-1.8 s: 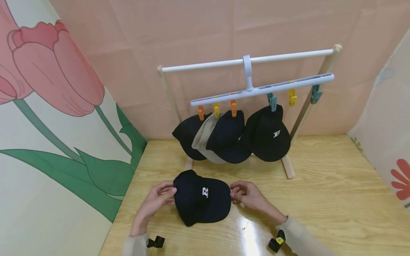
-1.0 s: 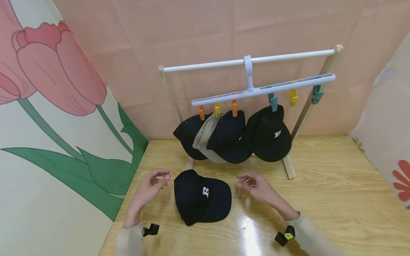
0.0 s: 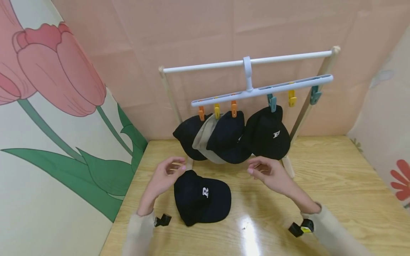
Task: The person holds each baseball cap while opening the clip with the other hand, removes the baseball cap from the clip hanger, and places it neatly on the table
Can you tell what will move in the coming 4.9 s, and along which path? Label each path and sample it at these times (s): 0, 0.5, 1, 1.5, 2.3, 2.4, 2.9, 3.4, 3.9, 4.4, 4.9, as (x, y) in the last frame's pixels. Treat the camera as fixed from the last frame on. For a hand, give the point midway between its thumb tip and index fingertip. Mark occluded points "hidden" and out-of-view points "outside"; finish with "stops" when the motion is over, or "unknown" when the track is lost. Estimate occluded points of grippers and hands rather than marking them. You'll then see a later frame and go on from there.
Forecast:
left hand: (193, 164) (203, 160) (211, 156) (217, 156) (231, 151) (232, 150) (245, 142) (253, 136) (257, 128) (261, 124) (262, 120)
right hand: (256, 169) (260, 162) (272, 150) (279, 139) (285, 127) (286, 126) (285, 117) (286, 111) (283, 105) (280, 102) (278, 99)

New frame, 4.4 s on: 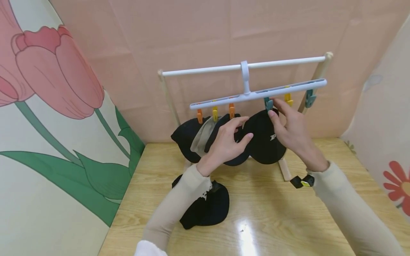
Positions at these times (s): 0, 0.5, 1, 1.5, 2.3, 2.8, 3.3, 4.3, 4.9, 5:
left hand: (258, 127) (260, 123) (260, 119) (262, 118) (267, 118) stops
right hand: (277, 105) (275, 102) (274, 101) (275, 99) (275, 100) (275, 101) (274, 100) (273, 97) stops

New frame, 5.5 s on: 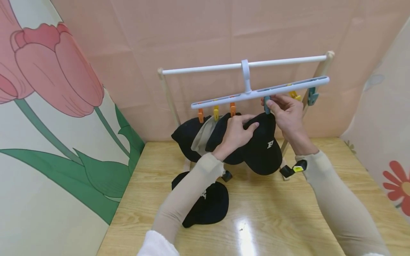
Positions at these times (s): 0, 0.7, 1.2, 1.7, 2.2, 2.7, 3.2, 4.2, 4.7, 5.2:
black baseball cap with white logo: (262, 144) (259, 147) (257, 152) (260, 150) (261, 150) (262, 150) (263, 150) (264, 151) stops
left hand: (267, 121) (268, 123) (271, 123) (271, 121) (272, 121) (273, 121) (273, 122) stops
right hand: (274, 96) (276, 98) (278, 99) (279, 103) (287, 111) (294, 123) (297, 134) (295, 151) (292, 159) (292, 158)

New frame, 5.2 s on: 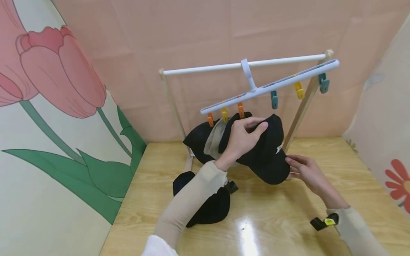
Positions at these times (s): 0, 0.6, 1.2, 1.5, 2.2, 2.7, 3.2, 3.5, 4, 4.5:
black baseball cap with white logo: (267, 151) (268, 154) (270, 158) (271, 160) (271, 165) (268, 166) (267, 168) (264, 171) (257, 175) (251, 178)
left hand: (275, 122) (276, 127) (274, 133) (273, 136) (268, 141) (260, 143) (256, 147) (252, 150) (244, 154) (236, 158)
right hand: (294, 157) (296, 159) (303, 159) (303, 159) (301, 161) (301, 161) (301, 162) (298, 164) (290, 165) (285, 167)

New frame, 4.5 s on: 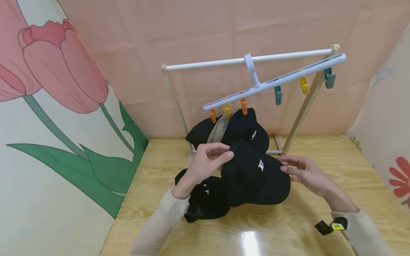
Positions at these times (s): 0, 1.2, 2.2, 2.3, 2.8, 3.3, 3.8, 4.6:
black baseball cap with white logo: (254, 175) (241, 178) (233, 178) (233, 179) (231, 181) (228, 182) (226, 182) (223, 185)
left hand: (239, 154) (224, 159) (216, 159) (215, 160) (213, 162) (210, 165) (208, 166) (204, 169)
right hand: (288, 164) (276, 165) (269, 168) (268, 168) (265, 169) (262, 169) (260, 169) (257, 171)

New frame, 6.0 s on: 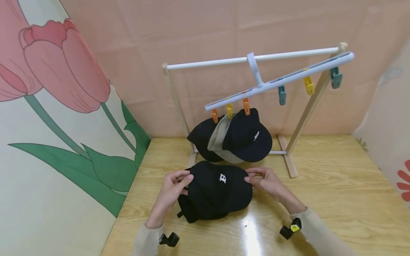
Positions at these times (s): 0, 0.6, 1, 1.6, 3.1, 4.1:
left hand: (199, 175) (198, 176) (197, 178) (199, 182) (195, 179) (203, 165)
right hand: (253, 176) (249, 178) (247, 180) (247, 180) (252, 177) (260, 164)

